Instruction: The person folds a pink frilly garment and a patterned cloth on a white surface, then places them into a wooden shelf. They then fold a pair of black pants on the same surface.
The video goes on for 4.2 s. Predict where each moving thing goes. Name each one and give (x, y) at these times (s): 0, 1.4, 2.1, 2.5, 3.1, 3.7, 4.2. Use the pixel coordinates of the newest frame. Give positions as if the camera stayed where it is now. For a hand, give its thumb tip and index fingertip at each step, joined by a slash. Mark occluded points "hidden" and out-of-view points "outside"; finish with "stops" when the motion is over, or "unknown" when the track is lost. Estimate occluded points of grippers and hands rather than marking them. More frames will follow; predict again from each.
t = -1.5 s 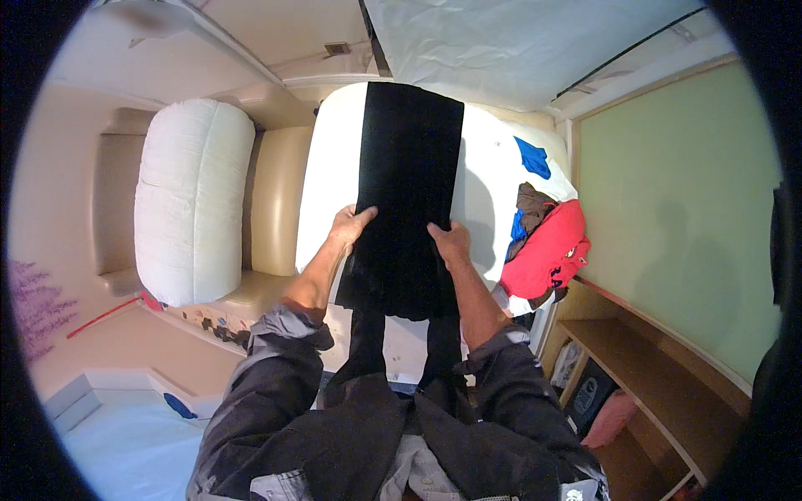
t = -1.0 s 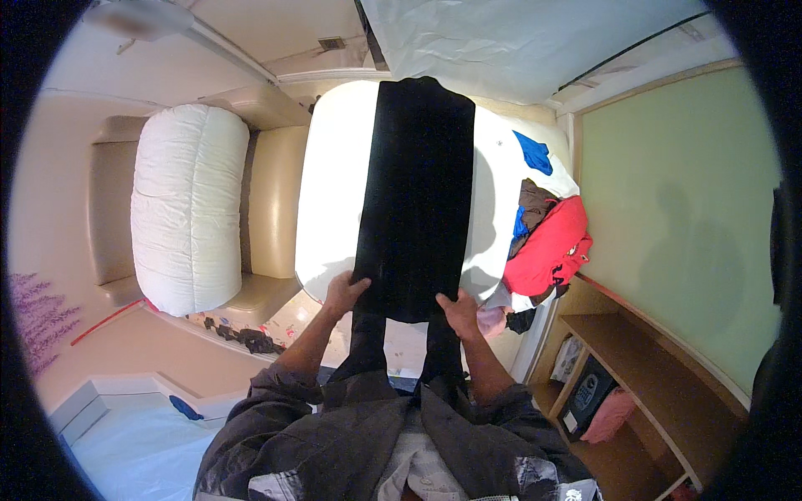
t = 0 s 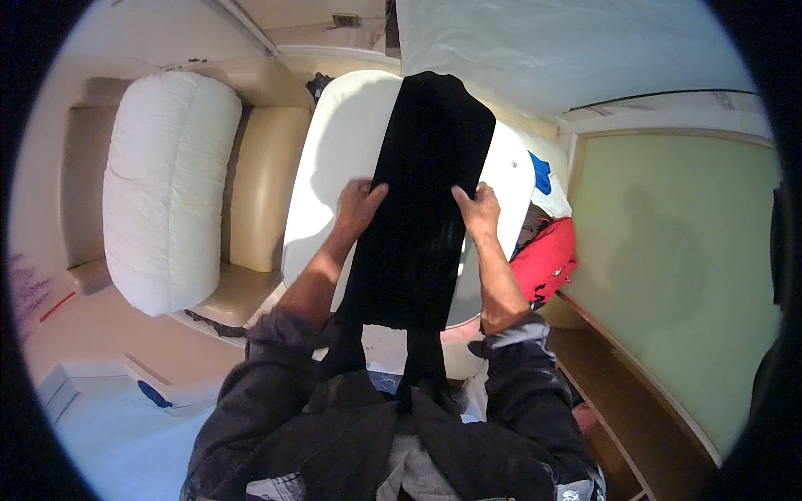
black pants: (417, 203) (418, 226) (424, 240) (425, 250) (427, 254) (407, 215) (407, 211)
left hand: (386, 193)/(375, 192) (421, 165)/(416, 162) (428, 232)/(426, 211) (428, 233)/(428, 223) (433, 238)/(436, 232) (441, 240)/(443, 234) (446, 240)/(447, 235)
right hand: (458, 192)/(471, 196) (489, 175)/(496, 179) (481, 233)/(478, 228) (480, 172)/(478, 174) (449, 160)/(452, 155) (431, 162)/(444, 163) (447, 157)/(461, 160)

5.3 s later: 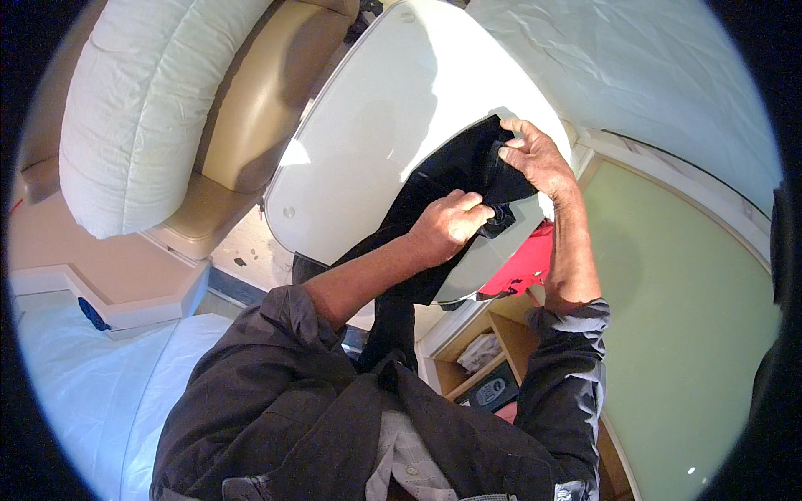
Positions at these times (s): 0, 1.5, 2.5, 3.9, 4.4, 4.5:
black pants: (445, 178) (429, 198) (438, 190) (443, 214) stops
left hand: (478, 223)/(487, 215) (476, 262)/(479, 255) (461, 236)/(467, 225) (435, 151)/(433, 144) stops
right hand: (501, 151)/(502, 124) (486, 107)/(482, 77) (529, 127)/(529, 121) (489, 164)/(488, 139) (508, 174)/(508, 165) (516, 174)/(518, 167)

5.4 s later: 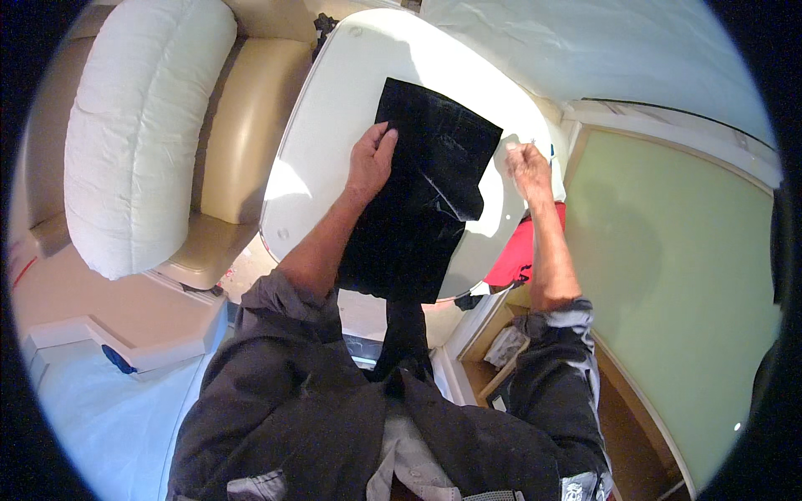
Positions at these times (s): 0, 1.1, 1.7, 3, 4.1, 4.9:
black pants: (417, 194) (416, 198) (417, 195) (414, 193) (423, 245) (380, 429)
left hand: (395, 133)/(393, 128) (402, 132)/(408, 119) (401, 105)/(385, 98) (388, 101)/(368, 80) (370, 186)/(377, 137) (298, 440)/(319, 445)
right hand: (504, 148)/(510, 155) (494, 153)/(504, 136) (490, 142)/(506, 133) (483, 139)/(508, 127) (513, 245)/(526, 225) (432, 449)/(434, 447)

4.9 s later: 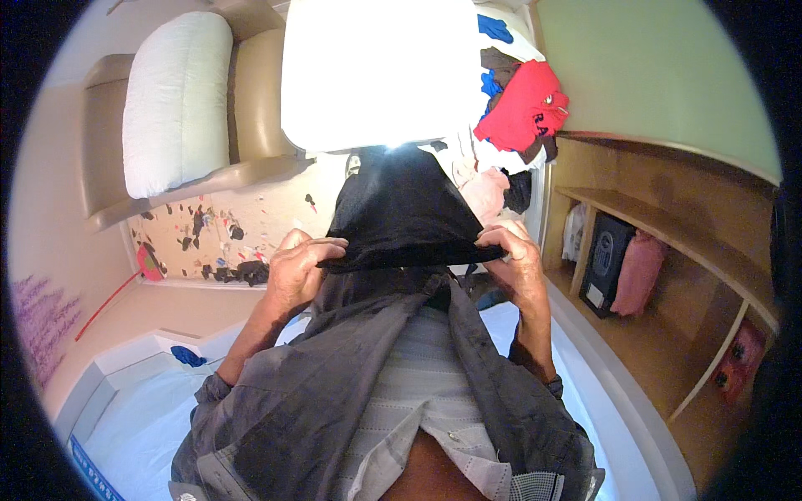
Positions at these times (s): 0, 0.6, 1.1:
black pants: (401, 213) (384, 262) (385, 287)
left hand: (318, 263)/(337, 252) (314, 305)/(334, 293) (295, 292)/(302, 289)
right hand: (489, 259)/(484, 241) (473, 315)/(479, 309) (497, 328)/(506, 322)

